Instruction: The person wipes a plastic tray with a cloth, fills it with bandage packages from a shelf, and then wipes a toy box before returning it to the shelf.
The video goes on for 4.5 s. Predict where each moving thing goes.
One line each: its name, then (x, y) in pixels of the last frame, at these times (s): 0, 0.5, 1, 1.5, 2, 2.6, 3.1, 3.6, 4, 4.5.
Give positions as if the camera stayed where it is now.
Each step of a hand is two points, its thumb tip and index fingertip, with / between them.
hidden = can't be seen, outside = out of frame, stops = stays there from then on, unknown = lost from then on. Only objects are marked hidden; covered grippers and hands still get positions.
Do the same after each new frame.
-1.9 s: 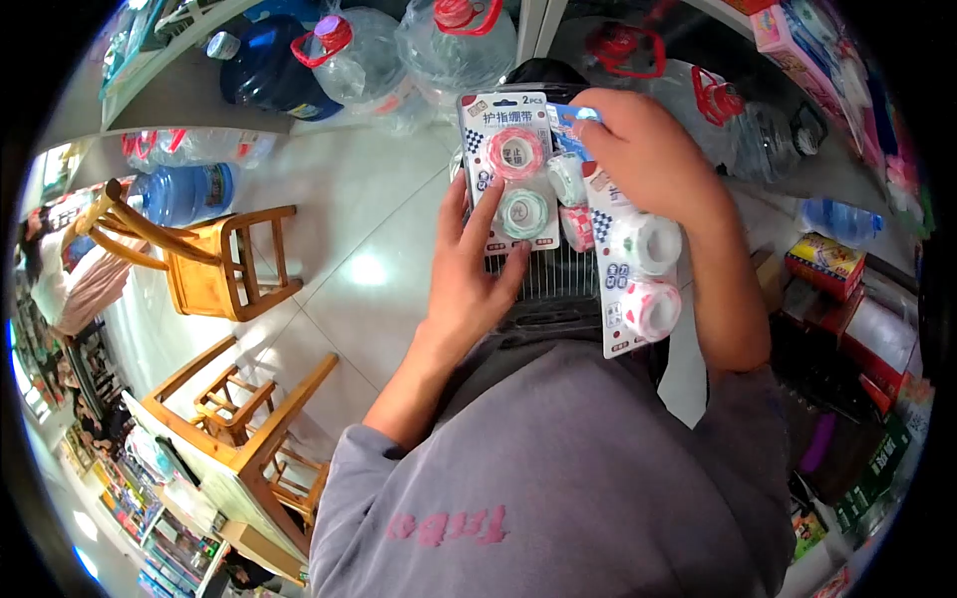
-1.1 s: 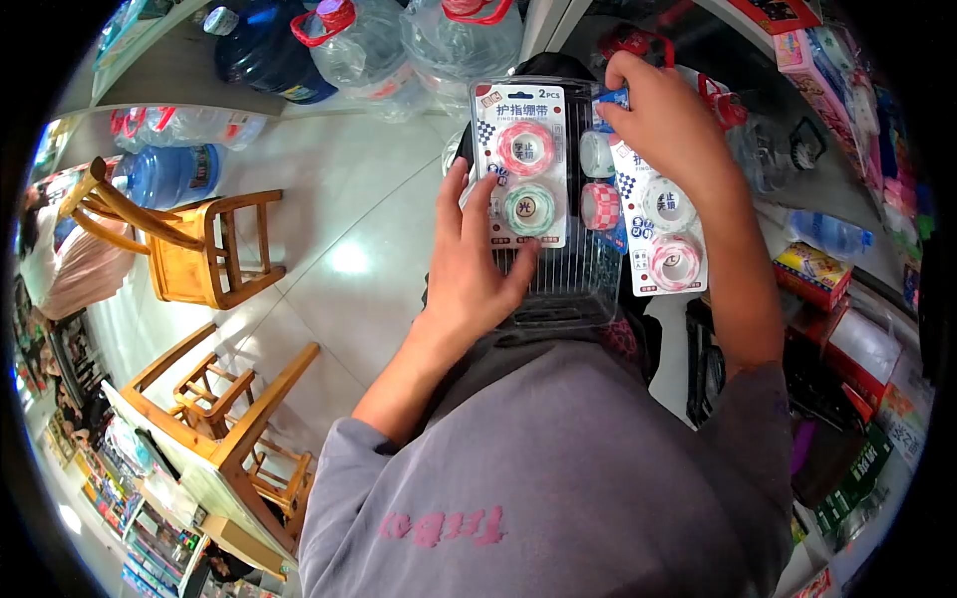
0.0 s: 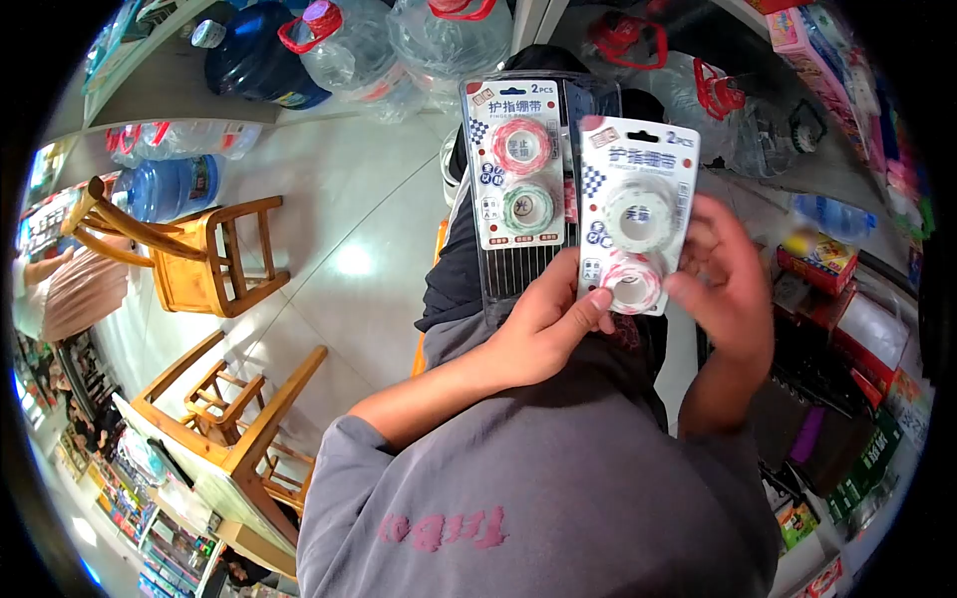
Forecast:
clear plastic tray: (532, 202) (532, 202) (532, 202) (532, 202) (532, 202) (550, 202) (537, 199) (564, 235) (580, 238) (581, 213)
white bandage pack with pink and green rolls: (516, 163) (516, 163) (546, 177) (544, 168) (523, 182) (517, 160) (502, 164) (531, 184) (557, 180) (545, 148)
white bandage pack with white and heart-print rolls: (634, 214) (692, 206) (627, 183) (622, 197) (604, 185) (595, 166) (573, 158) (615, 182) (652, 202) (632, 164)
blue bandage pack with pale green and checkered rolls: (570, 187) (570, 187) (570, 187) (570, 187) (570, 187) (614, 164) (583, 148) (623, 203) (627, 217) (633, 184)
left hand: (608, 294)/(615, 269) (615, 297)/(603, 216) (601, 298)/(598, 242) (587, 315)/(587, 234) (570, 348)/(584, 272) (522, 259)/(559, 206) (522, 234)/(467, 159) (500, 229)/(478, 175) (553, 200)/(550, 153) (523, 187)/(508, 134)
right hand: (675, 268)/(681, 193) (703, 248)/(718, 192) (631, 212)/(639, 137) (627, 226)/(646, 149) (595, 228)/(614, 163) (603, 208)/(639, 145) (594, 186)/(615, 138) (613, 293)/(657, 171) (746, 299)/(784, 177) (896, 186)/(907, 181)

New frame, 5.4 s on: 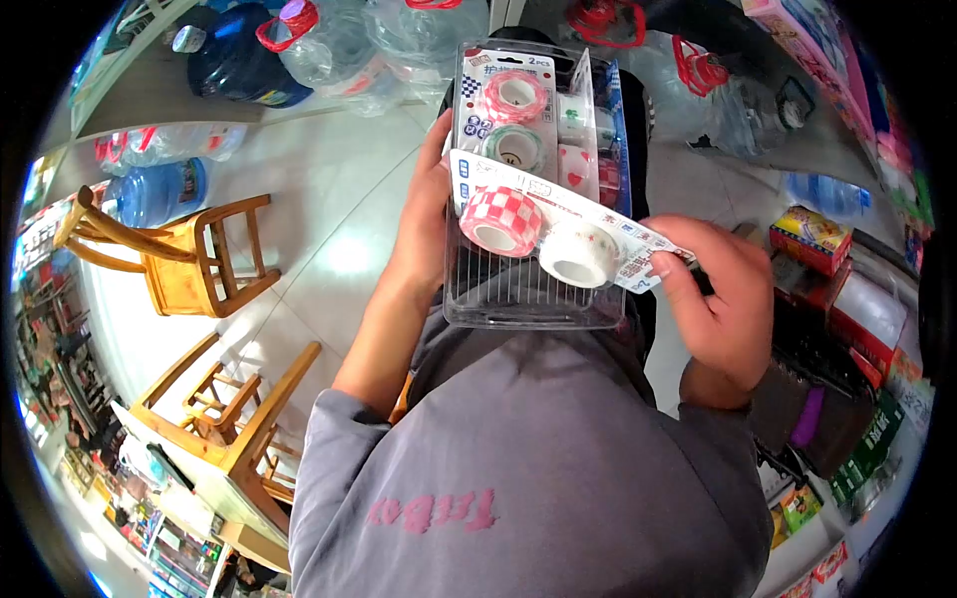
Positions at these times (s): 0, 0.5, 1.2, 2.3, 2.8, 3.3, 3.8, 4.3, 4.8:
clear plastic tray: (538, 194) (547, 196) (548, 186) (530, 170) (557, 176) (547, 182) (538, 195) (531, 196) (542, 193)
white bandage pack with pink and green rolls: (508, 123) (521, 134) (508, 100) (480, 89) (515, 95) (516, 103) (524, 99) (513, 134) (526, 120)
white bandage pack with white and heart-print rolls: (577, 132) (590, 103) (577, 110) (544, 105) (587, 108) (588, 84) (594, 81) (584, 99) (590, 115)
blue bandage pack with pale green and checkered rolls: (610, 138) (621, 94) (612, 142) (581, 127) (620, 115) (623, 71) (620, 85) (617, 98) (623, 120)
white bandage pack with white and checkered rolls: (561, 224) (572, 252) (512, 224) (488, 214) (530, 214) (530, 224) (518, 204) (537, 254) (534, 231)
blue bandage pack with green-print and pink rolls: hidden hidden hidden hidden (703, 212) (627, 212) (597, 218) (564, 294) (576, 268)
left hand: (448, 151)/(458, 118) (471, 155)/(470, 116) (442, 158)/(472, 126) (409, 164)/(469, 136) (467, 149)/(463, 96) (473, 159)/(462, 102) (460, 150)/(471, 109) (459, 159)/(472, 116) (466, 161)/(471, 115)
right hand: (663, 255)/(652, 228) (614, 207)/(590, 166) (682, 93)/(683, 45) unknown

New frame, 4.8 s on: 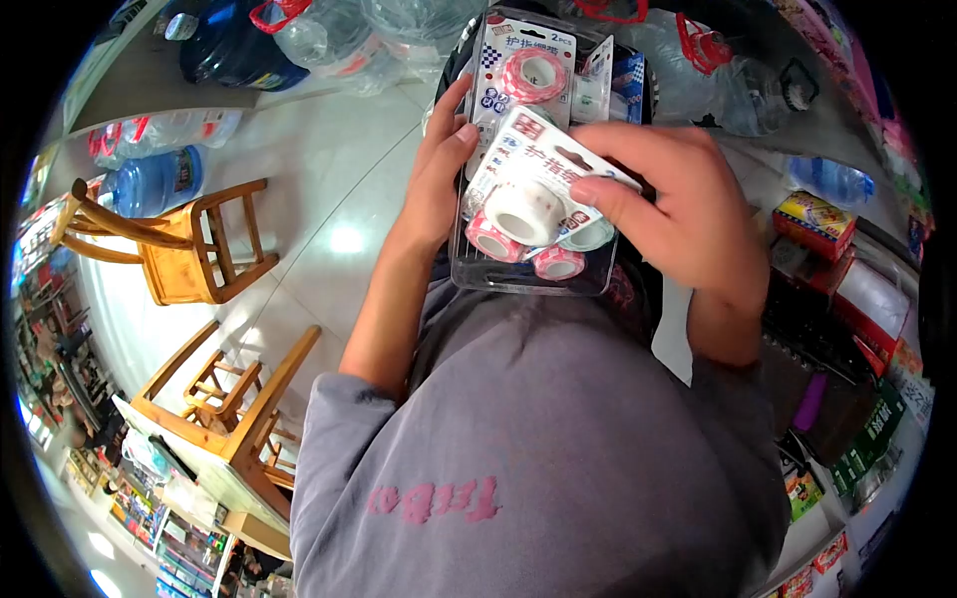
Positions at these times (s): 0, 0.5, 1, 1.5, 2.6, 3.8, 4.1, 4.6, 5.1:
clear plastic tray: (544, 161) (530, 181) (530, 184) (533, 177) (538, 167) (877, 289) (878, 273) (870, 245) (897, 198)
white bandage pack with pink and green rolls: (526, 87) (530, 60) (533, 34) (541, 50) (529, 84) (872, 213) (869, 204) (851, 159) (859, 104)
white bandage pack with white and heart-print rolls: (594, 82) hidden hidden hidden (596, 77) (900, 261) (894, 249) (882, 204) hidden
blue bandage pack with pale green and checkered rolls: (628, 87) hidden hidden hidden (628, 86) (909, 284) (901, 271) (890, 228) hidden
white bandage pack with white and checkered rolls: (538, 187) (538, 145) (527, 151) (527, 173) (503, 195) (883, 342) (883, 312) (875, 277) (900, 216)
blue bandage pack with green-print and pink rolls: (580, 239) (585, 217) (581, 214) (595, 217) hidden (890, 377) (889, 347) (888, 311) (913, 257)
left hand: (465, 128)/(469, 84) (475, 128)/(472, 90) (474, 132)/(475, 89) (475, 130)/(479, 85) (466, 129)/(471, 84) (683, 199)/(691, 174) unknown
right hand: (582, 186)/(572, 144) (596, 105)/(585, 82) (583, 115)/(568, 96) (567, 123)/(559, 90) (528, 204)/(523, 125) (862, 395)/(863, 333) (866, 365)/(861, 308) (870, 336)/(862, 286) (901, 278)/(890, 226)

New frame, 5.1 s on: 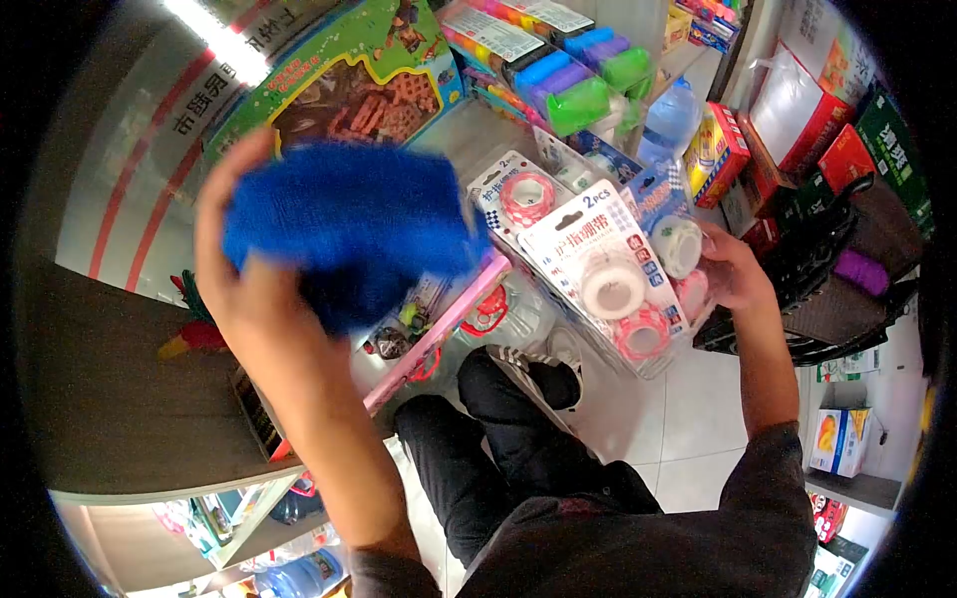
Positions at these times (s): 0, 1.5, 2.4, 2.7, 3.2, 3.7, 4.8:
clear plastic tray: (591, 257) (551, 207) (506, 199) (490, 181) stops
white bandage pack with pink and green rolls: (520, 199) hidden (417, 141) stops
white bandage pack with white and checkered rolls: (606, 272) (486, 178) stops
blue bandage pack with green-print and pink rolls: (673, 236) (530, 145) stops
blue cloth: (351, 227) (522, 100) (325, 366) (461, 516) (467, 515) (410, 541) (581, 364)
left hand: (291, 211)/(266, 139) (504, 14)/(505, 28) (191, 410)/(206, 267) (400, 517)/(415, 473) (421, 504)/(437, 462) (373, 547)/(375, 513) (270, 150)/(246, 130)
right hand: (708, 249)/(655, 221) (649, 179)/(644, 156) (534, 282)/(547, 203) (513, 258)/(531, 178) outside outside/(331, 571) (581, 333)/(568, 331)

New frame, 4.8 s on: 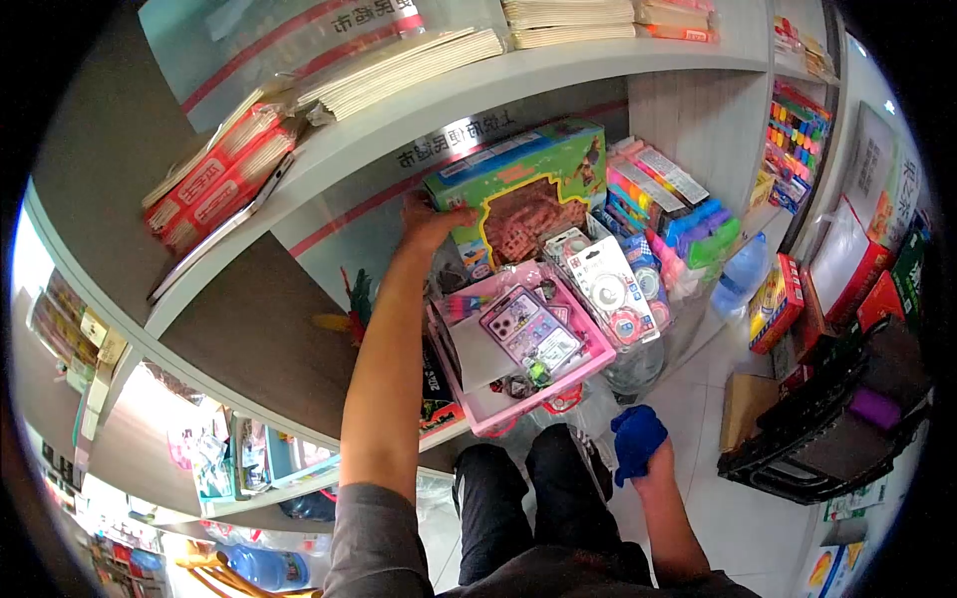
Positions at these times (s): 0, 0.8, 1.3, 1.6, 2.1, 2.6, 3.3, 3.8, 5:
blue cloth: (637, 441) (637, 414) (778, 499) (761, 487) (568, 487) (450, 543) (507, 512) (573, 458) (547, 474)
green and blue toy box: (523, 202) (580, 208) (581, 546) (525, 581) (508, 534) (533, 507) (557, 491) (502, 517) (526, 528)
left hand: (469, 215)/(449, 189) (489, 270)/(427, 183) outside/(284, 534) outside/(344, 596) (475, 581)/(421, 548) (444, 542)/(421, 522) (414, 548)/(421, 527) (461, 567)/(414, 522) (450, 498)/(471, 495)
right hand: (642, 419)/(634, 416) (654, 394)/(642, 386) (810, 484)/(805, 443) (761, 487)/(755, 461) (581, 487)/(563, 456) (425, 570)/(403, 545) (455, 545)/(441, 528) (592, 464)/(576, 437) (534, 483)/(526, 460)

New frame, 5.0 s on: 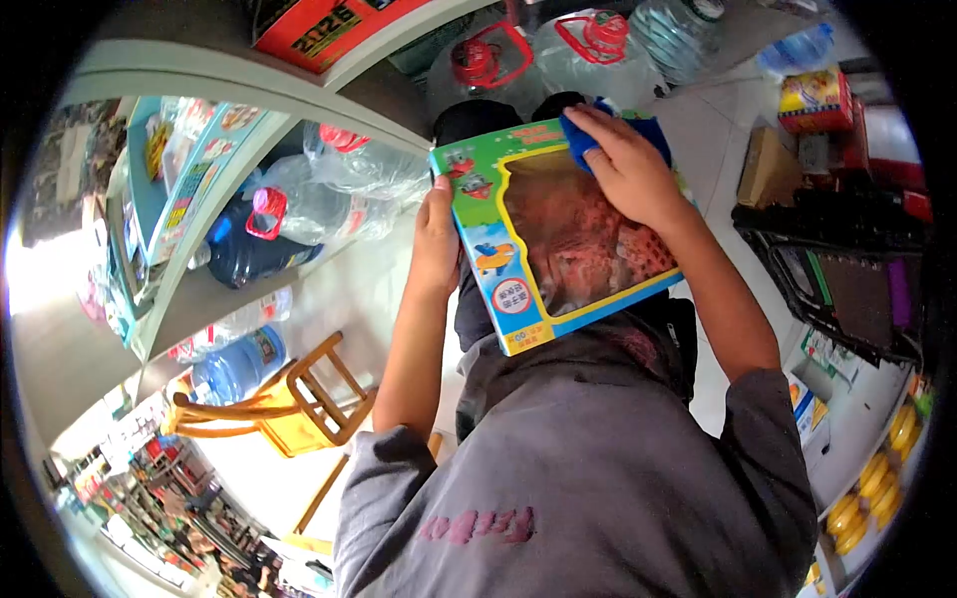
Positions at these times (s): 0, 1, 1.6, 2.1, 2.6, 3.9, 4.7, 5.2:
blue cloth: (613, 138) (656, 243) (570, 227) (643, 173) (513, 179) (811, 358) (874, 199) (721, 151)
green and blue toy box: (561, 232) (562, 207) (571, 200) (550, 203) (570, 196) (697, 218) (580, 161) (584, 162)
left hand: (438, 179)/(469, 174) (427, 189)/(437, 178) (431, 185)/(442, 174) (434, 186)/(443, 178) (433, 187)/(437, 175) (580, 304)/(590, 216) (546, 291)/(523, 237) (565, 296)/(553, 253)
right hand: (589, 150)/(574, 109) (661, 279)/(631, 260) (531, 288)/(504, 269) (657, 191)/(641, 164) (516, 230)/(487, 216) (791, 363)/(813, 255) unknown

